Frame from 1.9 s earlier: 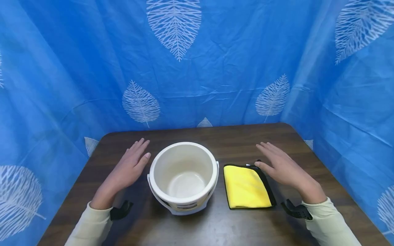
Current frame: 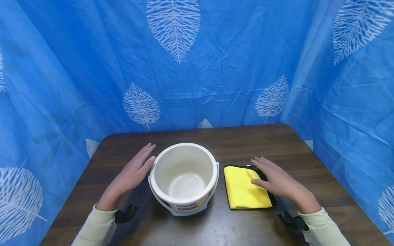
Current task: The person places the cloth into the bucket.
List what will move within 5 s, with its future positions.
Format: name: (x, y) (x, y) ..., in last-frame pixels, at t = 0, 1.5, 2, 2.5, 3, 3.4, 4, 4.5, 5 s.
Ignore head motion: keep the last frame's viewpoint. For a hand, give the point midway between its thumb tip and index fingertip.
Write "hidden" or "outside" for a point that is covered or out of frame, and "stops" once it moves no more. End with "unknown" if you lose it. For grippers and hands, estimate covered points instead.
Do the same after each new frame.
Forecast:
yellow cloth with black trim: (247, 187) (247, 187) (247, 187) (247, 187) (246, 185) (245, 184) (245, 177) (245, 173) (243, 169)
right hand: (254, 172) (252, 187) (251, 187) (251, 187) (251, 185) (252, 182) (253, 174) (253, 169) (253, 166)

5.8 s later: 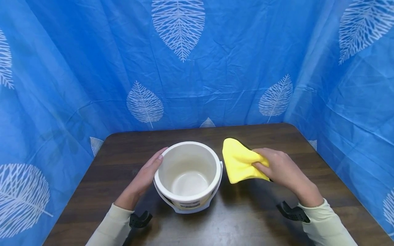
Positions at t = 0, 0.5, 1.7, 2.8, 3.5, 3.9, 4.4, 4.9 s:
yellow cloth with black trim: (244, 163) (244, 158) (237, 154) (223, 154) (214, 155) (208, 156) (204, 158) (201, 161)
right hand: (255, 161) (255, 156) (248, 151) (234, 150) (226, 150) (220, 152) (215, 153) (210, 155)

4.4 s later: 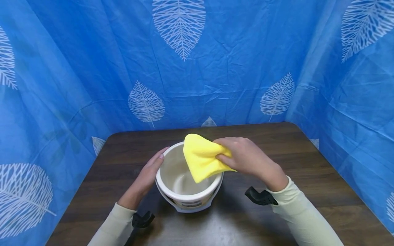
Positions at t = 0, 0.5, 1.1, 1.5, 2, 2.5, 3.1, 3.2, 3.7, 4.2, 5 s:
yellow cloth with black trim: (206, 158) (202, 161) (199, 165) (196, 168) (196, 172) (195, 176) (196, 178) stops
right hand: (217, 152) (212, 154) (206, 156) (203, 158) (198, 163) (196, 168) (195, 171) (195, 171) (195, 172) (193, 173) (197, 165)

